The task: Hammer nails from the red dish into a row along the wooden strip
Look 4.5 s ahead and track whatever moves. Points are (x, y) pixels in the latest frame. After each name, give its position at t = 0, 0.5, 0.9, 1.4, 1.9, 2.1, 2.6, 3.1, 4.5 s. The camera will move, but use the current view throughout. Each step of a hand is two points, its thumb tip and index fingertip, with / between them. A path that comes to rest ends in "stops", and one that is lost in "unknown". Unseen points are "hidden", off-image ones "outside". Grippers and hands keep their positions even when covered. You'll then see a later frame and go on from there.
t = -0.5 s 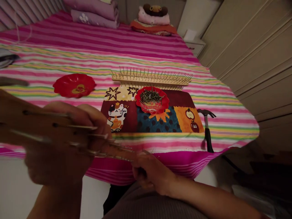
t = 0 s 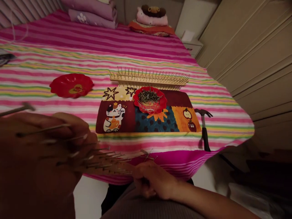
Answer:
wooden strip with nails: (60, 143) (57, 153) (102, 149) (111, 150) (120, 148) (108, 151) (99, 160) (82, 178) (32, 151)
right hand: (136, 176)/(144, 190) (144, 157)/(148, 164) (134, 171)/(132, 168) (132, 167)/(135, 178) (140, 171)/(143, 181) (152, 154)/(155, 164) (145, 159)/(145, 165) (141, 171)/(137, 187) (139, 150)/(134, 155)

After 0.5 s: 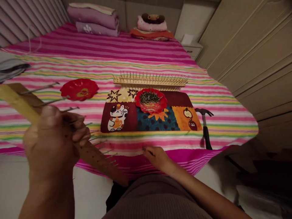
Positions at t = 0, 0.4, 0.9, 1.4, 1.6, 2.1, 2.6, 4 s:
wooden strip with nails: (73, 139) (107, 141) (114, 141) (122, 140) (112, 143) (105, 147) (93, 155) (55, 137)
left hand: (62, 108)/(76, 121) (97, 104)/(101, 116) (112, 103)/(113, 113) (122, 104)/(122, 114) (109, 104)/(110, 115) unknown
right hand: (145, 152)/(148, 159) (135, 163)/(133, 161) (133, 159)/(136, 169) (141, 163)/(143, 171) (152, 148)/(154, 157) (145, 153)/(145, 158) (140, 158)/(138, 173) (140, 146)/(136, 151)

